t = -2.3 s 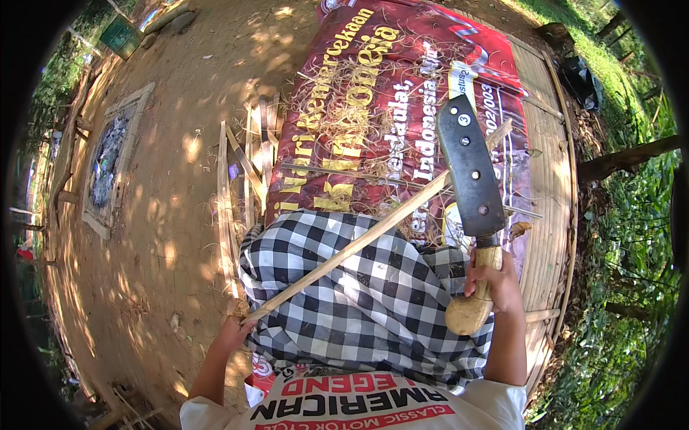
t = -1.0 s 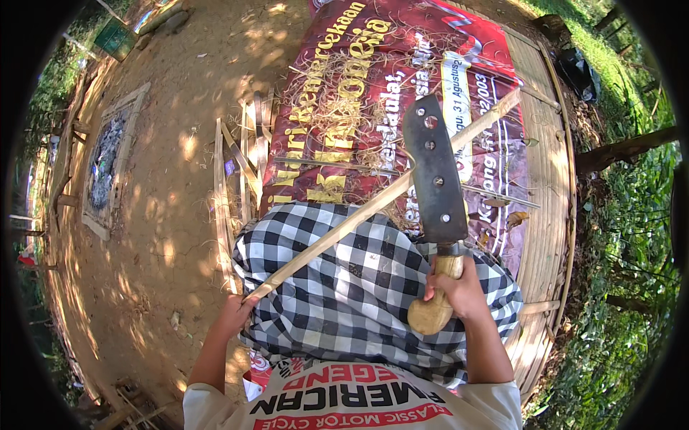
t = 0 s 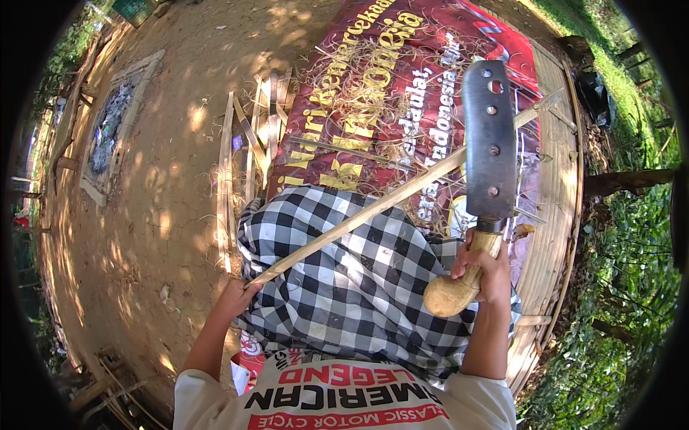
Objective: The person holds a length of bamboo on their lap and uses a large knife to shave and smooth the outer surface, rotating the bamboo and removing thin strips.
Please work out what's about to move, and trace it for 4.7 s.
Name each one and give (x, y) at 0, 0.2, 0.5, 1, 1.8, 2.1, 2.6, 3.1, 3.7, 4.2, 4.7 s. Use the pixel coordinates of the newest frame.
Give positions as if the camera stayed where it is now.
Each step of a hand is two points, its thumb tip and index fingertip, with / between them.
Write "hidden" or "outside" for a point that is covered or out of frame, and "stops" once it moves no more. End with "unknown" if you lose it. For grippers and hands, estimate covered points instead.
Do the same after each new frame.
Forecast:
large knife with perforated blade and wooden handle: (491, 185) (429, 211) (418, 214) (416, 208) (413, 215) (405, 221) (355, 249) (336, 267) (338, 269) (418, 231) (373, 251)
long split bamboo strip: (404, 191) (397, 197) (398, 194) (396, 196) (396, 201) (393, 201) (390, 198) (378, 207) (372, 190) (388, 188) (384, 191)
left hand: (260, 283)/(249, 294) (257, 283)/(248, 296) (262, 283)/(254, 289) (262, 282)/(248, 295) (273, 287)/(257, 296) (273, 287)/(258, 297) (277, 288)/(264, 295) (277, 286)/(265, 295) (275, 286)/(267, 296) (293, 265)/(283, 272) (296, 265)/(285, 271)
right hand: (464, 257)/(462, 244) (430, 277)/(430, 266) (426, 282)/(425, 270) (422, 283)/(421, 274) (395, 295)/(393, 283) (381, 301)/(380, 289) (371, 317)/(368, 305) (361, 323)/(358, 318) (360, 335)/(352, 319) (402, 291)/(415, 271) (386, 302)/(392, 284)

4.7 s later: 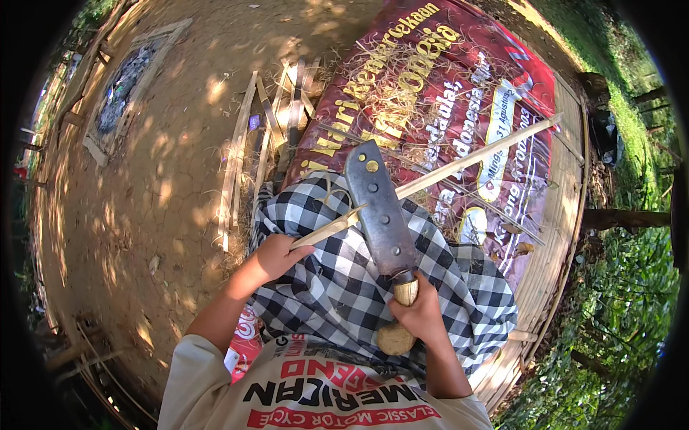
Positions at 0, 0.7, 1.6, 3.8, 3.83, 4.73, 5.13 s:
large knife with perforated blade and wooden handle: (392, 245) (401, 252) (427, 237) (473, 264) (473, 264) (489, 264) (485, 265)
long split bamboo strip: (409, 189) (412, 192) (407, 193) (434, 119) (436, 132) (414, 274) (414, 274)
left hand: (314, 250)/(299, 255) (317, 248)/(302, 253) (317, 249)/(304, 252) (331, 216)/(311, 243) (332, 222)/(312, 248) outside/(434, 420) outside
right hand: (399, 296)/(406, 279) (390, 310)/(391, 294) (406, 297)/(411, 287) (440, 312)/(447, 301) (440, 311)/(447, 300) (452, 298)/(462, 292) (453, 296)/(460, 288)

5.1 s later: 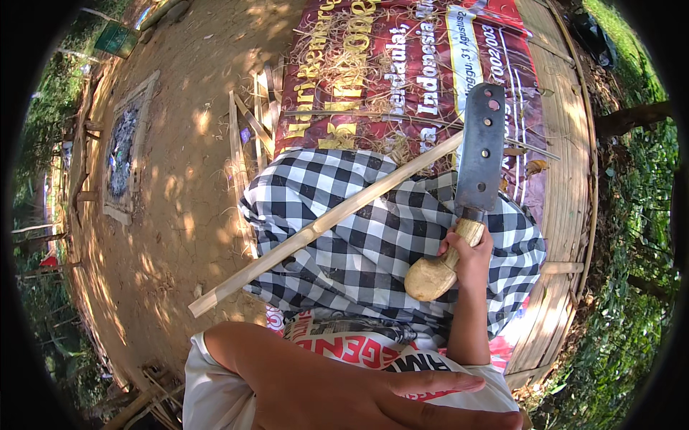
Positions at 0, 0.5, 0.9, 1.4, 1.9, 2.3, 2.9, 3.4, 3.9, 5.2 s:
large knife with perforated blade and wooden handle: (477, 190) (468, 191) (478, 184) (343, 164) (339, 177) (346, 179) (351, 170) (351, 161) (352, 170) (411, 89)
long split bamboo strip: (347, 209) (357, 203) (389, 170) (343, 97) (366, 114) (355, 125) (335, 141) (349, 124) (358, 116) (374, 118)
left hand: outside (276, 280)/(254, 248) (282, 274)/(272, 277) (278, 250)/(274, 262) (289, 252)/(276, 262) (292, 273)/(277, 273) (277, 301)/(270, 304) (261, 281)/(258, 287) (285, 260)/(276, 271) (286, 255)/(277, 265)
right hand: (451, 235)/(458, 224) (441, 240)/(450, 227) (440, 245)/(457, 223) (407, 230)/(406, 189) (391, 182)/(384, 169) (397, 170)/(399, 166) (398, 182)/(403, 168) (402, 177)/(407, 159) (401, 175)/(403, 159) (451, 124)/(460, 116)

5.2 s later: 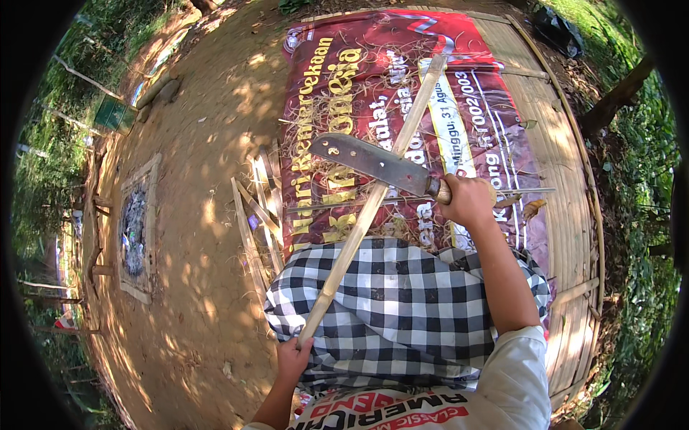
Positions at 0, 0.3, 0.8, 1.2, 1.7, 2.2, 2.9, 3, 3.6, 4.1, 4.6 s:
large knife with perforated blade and wooden handle: (401, 173) (359, 246) (380, 203) (418, 161) (390, 210) (375, 222) (397, 189) (446, 129) (457, 138) (461, 132) (459, 172)
long split bamboo strip: (371, 204) (373, 194) (377, 192) (382, 194) (377, 194) (376, 189) (365, 185) (369, 185) (367, 170) (387, 191) (388, 212)
right hand: (443, 199)/(451, 188) (410, 243)/(411, 235) (425, 227)/(431, 212) (456, 191)/(468, 181) (438, 209)/(443, 198) (423, 226)/(429, 213) (443, 207)/(448, 191) (472, 175)/(485, 167) (460, 189)/(469, 179) (461, 193)/(463, 193) (478, 202)/(468, 209)

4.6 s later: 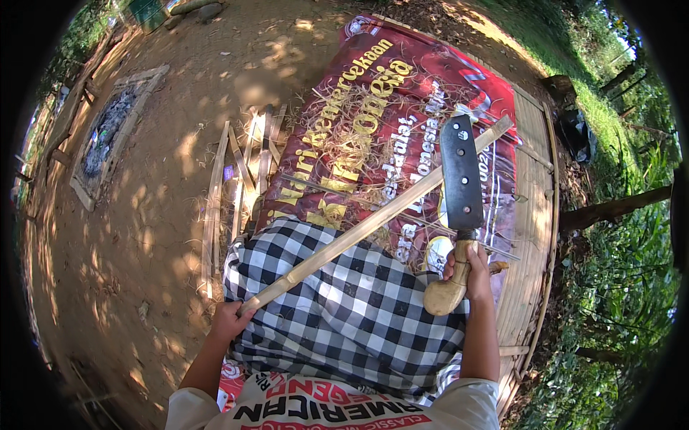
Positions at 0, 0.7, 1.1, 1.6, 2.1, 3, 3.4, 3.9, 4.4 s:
large knife with perforated blade and wooden handle: (464, 212) (481, 215) (474, 207) (433, 232) (411, 231) (398, 244) (391, 254) (373, 265) (383, 257)
long split bamboo strip: (377, 219) (395, 221) (396, 210) (391, 219) (387, 223) (383, 230) (383, 230) (383, 237) (388, 226)
right hand: (470, 243)/(457, 245) (460, 265)/(477, 256) (459, 280)/(464, 260) (437, 274)/(436, 267) (409, 281)/(414, 274) (390, 292)/(398, 282) (382, 298)/(391, 291) (375, 306)/(379, 298) (385, 307)/(389, 299)

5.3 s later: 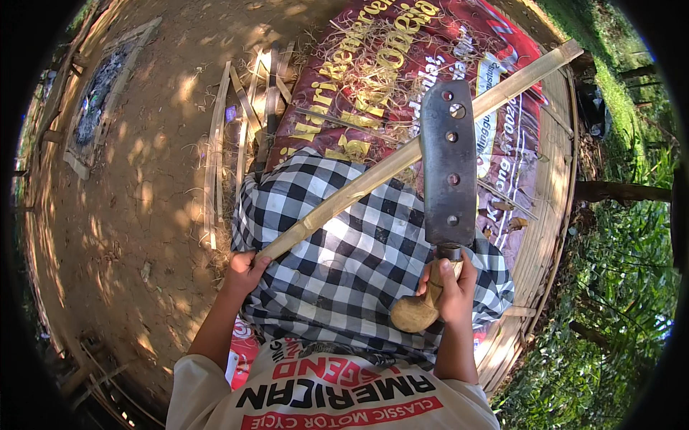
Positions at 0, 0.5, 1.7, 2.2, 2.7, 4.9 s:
large knife with perforated blade and wooden handle: (451, 204) (397, 239) (385, 224) (393, 227) (335, 251) (395, 205)
long split bamboo strip: (409, 154) (403, 169) (403, 168) (404, 163) (399, 163) (401, 178)
right hand: (442, 257)/(435, 255) (408, 280)/(397, 284) (386, 268)/(390, 272) (395, 272)/(393, 279) (348, 296)/(353, 298) (397, 261)/(399, 256)

